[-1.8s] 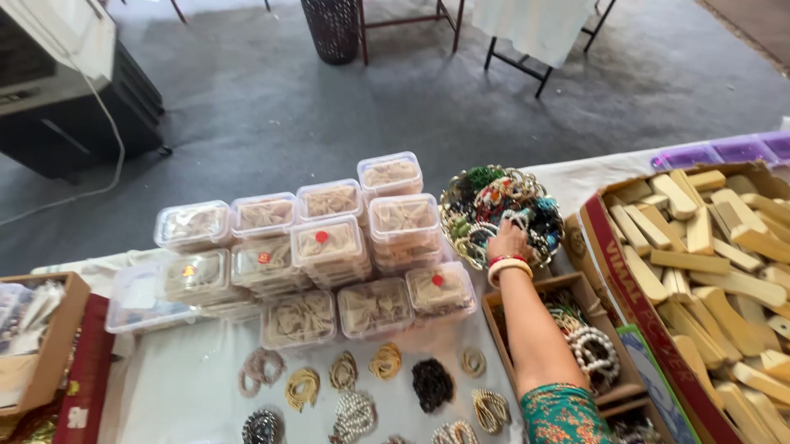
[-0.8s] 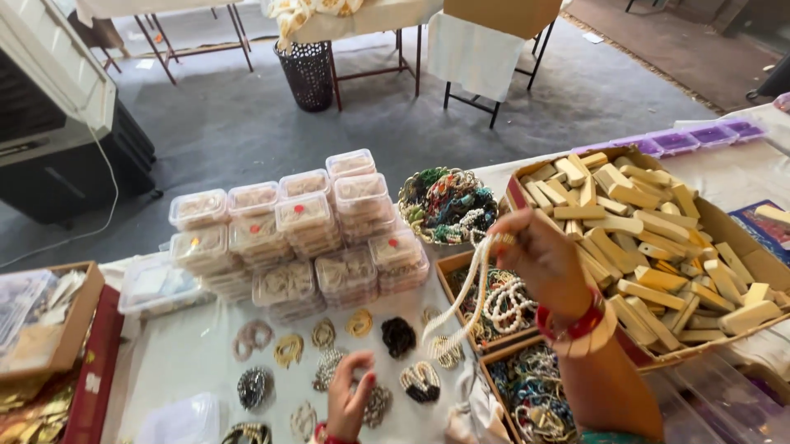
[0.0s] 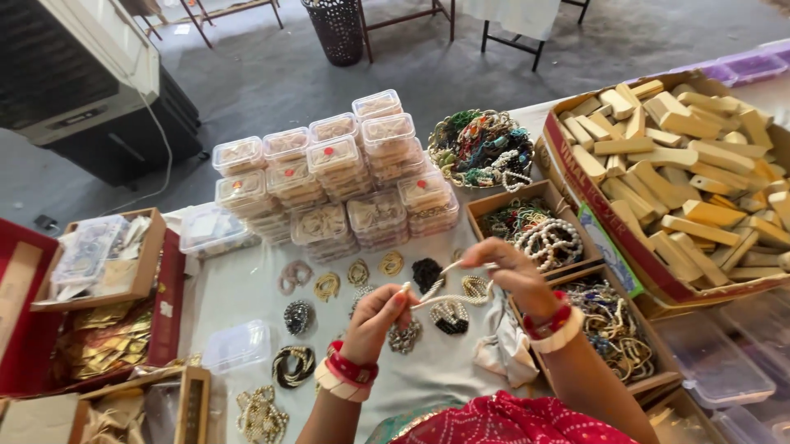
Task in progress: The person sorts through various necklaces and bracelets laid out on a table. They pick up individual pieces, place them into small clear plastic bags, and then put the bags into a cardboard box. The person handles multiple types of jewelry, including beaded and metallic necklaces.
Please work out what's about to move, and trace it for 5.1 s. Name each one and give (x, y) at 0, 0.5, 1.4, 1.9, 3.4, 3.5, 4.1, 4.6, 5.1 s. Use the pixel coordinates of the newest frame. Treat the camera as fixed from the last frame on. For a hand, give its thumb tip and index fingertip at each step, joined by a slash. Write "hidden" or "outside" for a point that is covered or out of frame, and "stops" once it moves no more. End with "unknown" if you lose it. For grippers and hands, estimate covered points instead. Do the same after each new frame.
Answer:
white pearl necklace: (447, 294) (390, 309) (382, 295) (413, 300) (405, 324) (405, 325) (383, 364) (378, 371) (375, 369)
left hand: (397, 295)/(413, 303) (357, 282)/(387, 269) (319, 287)/(350, 253) (397, 295)/(421, 298) (387, 284)/(409, 302) (387, 285)/(409, 301) (373, 345)/(380, 360) (365, 359)/(367, 369) (358, 356)/(358, 350)
right hand: (487, 275)/(468, 258) (429, 299)/(418, 313) (421, 329)/(420, 324) (421, 289)/(418, 287) (407, 325)/(403, 278) (407, 331)/(397, 301) (377, 374)/(370, 358) (380, 376)/(378, 358) (394, 370)/(377, 347)

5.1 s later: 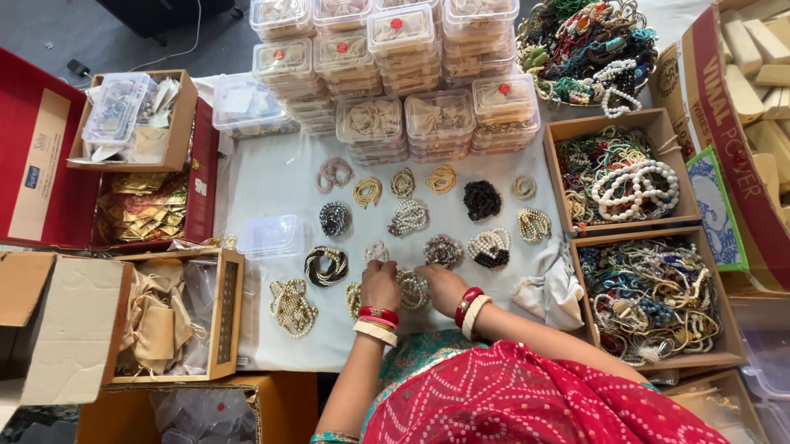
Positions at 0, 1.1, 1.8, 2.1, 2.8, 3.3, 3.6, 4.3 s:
left hand: (394, 272)/(395, 265) (402, 278)/(395, 264) (404, 281)/(405, 265) (399, 273)/(395, 261) (435, 281)/(415, 261) (438, 291)/(403, 253) (429, 283)/(417, 256) (419, 268)/(395, 246)
right hand: (428, 293)/(416, 267) (434, 295)/(428, 285) (429, 293)/(425, 280) (438, 309)/(424, 275) (508, 221)/(524, 198) (490, 240)/(499, 210) (472, 254)/(476, 223) (468, 258)/(467, 230)

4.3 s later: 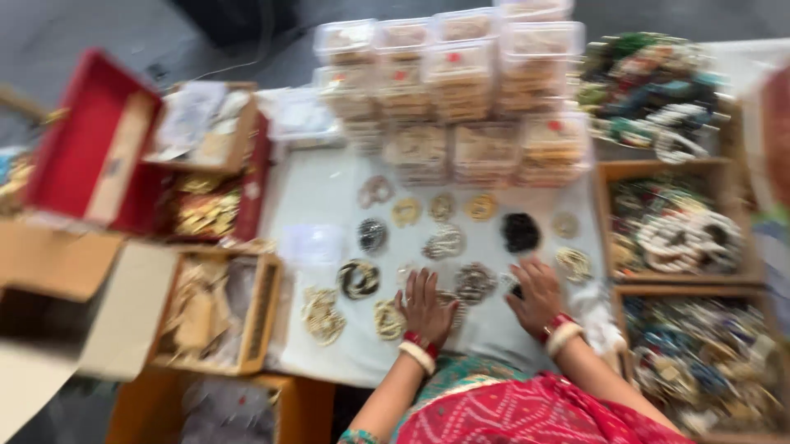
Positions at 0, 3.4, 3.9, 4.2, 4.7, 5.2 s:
small clear plastic bag: hidden outside outside outside (600, 385) (538, 316)
right hand: (505, 295)/(509, 267) outside outside outside (621, 361)/(609, 360) (587, 314)/(574, 313)

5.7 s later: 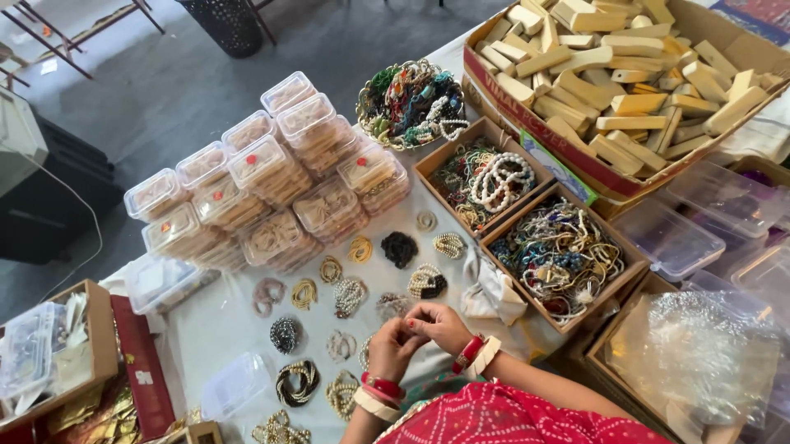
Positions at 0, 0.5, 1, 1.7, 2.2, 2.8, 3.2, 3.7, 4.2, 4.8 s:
black and white bead necklace: (427, 282) (427, 282) (427, 282) (427, 282) (427, 282) (427, 282) (427, 282) (427, 282) (427, 292) (384, 328)
small clear plastic bag: (401, 313) (390, 310) (366, 299) (376, 289) (400, 301) (361, 311) (356, 309) (353, 328) (363, 324) (361, 326)
left hand: (423, 334)/(408, 337) (386, 310)/(381, 311) (388, 313)/(384, 310) (407, 315)/(404, 311) (423, 333)/(422, 330) (359, 325)/(339, 305) (356, 314)/(359, 293) (310, 322)/(318, 311) (312, 329)/(323, 316) (317, 333)/(336, 319)
right hand: (411, 323)/(408, 324) (393, 343)/(384, 331) (407, 333)/(387, 324) (411, 311)/(396, 290) (408, 312)/(385, 300) (386, 341)/(367, 310) (377, 332)/(362, 297) (417, 306)/(406, 305) (435, 298)/(422, 287) (390, 335)/(386, 313)

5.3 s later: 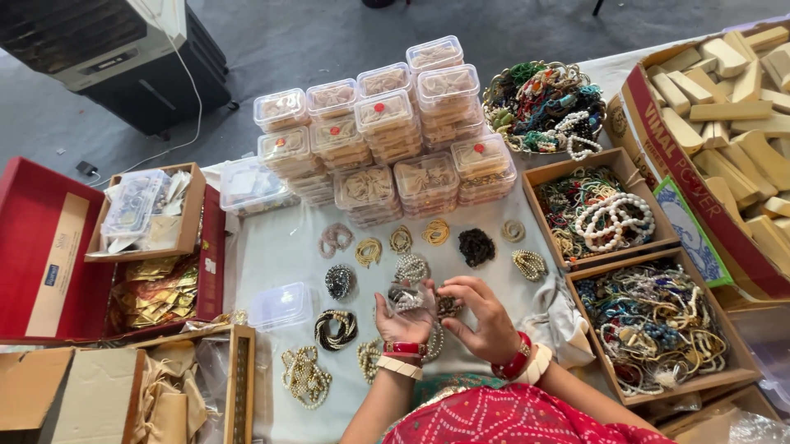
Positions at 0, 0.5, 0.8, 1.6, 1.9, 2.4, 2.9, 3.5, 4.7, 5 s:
black and white bead necklace: (409, 297) (433, 302) (458, 304) (449, 308) (448, 304) (459, 301) (455, 309) (455, 304) (327, 241) (294, 247)
small clear plastic bag: (410, 297) (438, 302) (460, 298) (451, 300) (450, 296) (455, 286) (455, 293) (457, 302) (324, 242) (291, 248)
left hand: (374, 293)/(407, 281) (399, 290)/(442, 282) (409, 297)/(431, 288) (430, 294)/(429, 287) (416, 282)/(427, 282) (421, 288)/(407, 271) (426, 296)/(435, 285) (434, 305)/(434, 287) (316, 257)/(308, 251) (277, 256)/(261, 259)
right hand: (445, 318)/(443, 292) (445, 325)/(451, 275) (479, 274)/(469, 277) (460, 295)/(456, 290) (474, 276)/(464, 276) (470, 282)/(476, 269) (485, 279)/(478, 257) (481, 296)/(473, 279) (492, 291)/(490, 276) (493, 287)/(491, 273)

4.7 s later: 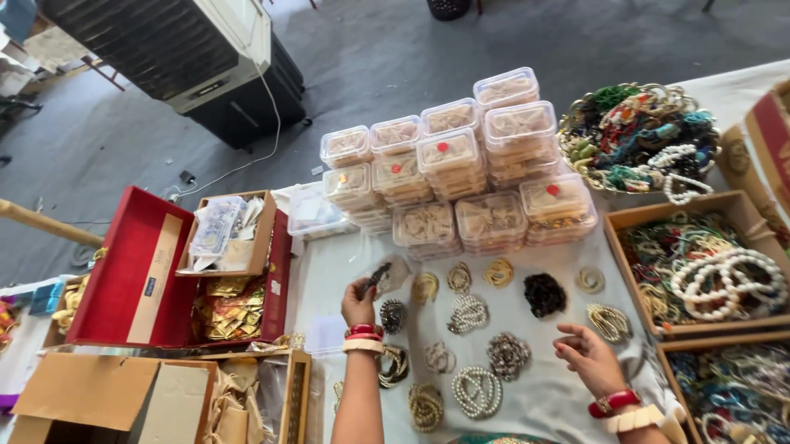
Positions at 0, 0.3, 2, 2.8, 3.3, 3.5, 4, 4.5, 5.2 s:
black and white bead necklace: (385, 273) (353, 274) hidden (356, 265) stops
small clear plastic bag: (383, 274) (350, 275) hidden (356, 265) stops
small clear plastic bag: hidden hidden outside (658, 435) (558, 416) (546, 388) (534, 349) (513, 338) (465, 342)
left hand: (373, 287)/(367, 279) (337, 279)/(321, 281) unknown
right hand: (561, 346)/(560, 328) (562, 340)/(561, 323) outside (710, 423)/(719, 434) (557, 386)/(567, 387) (546, 356)/(546, 363) (550, 356)/(549, 341) (536, 363)/(538, 354) (516, 345)/(507, 332)

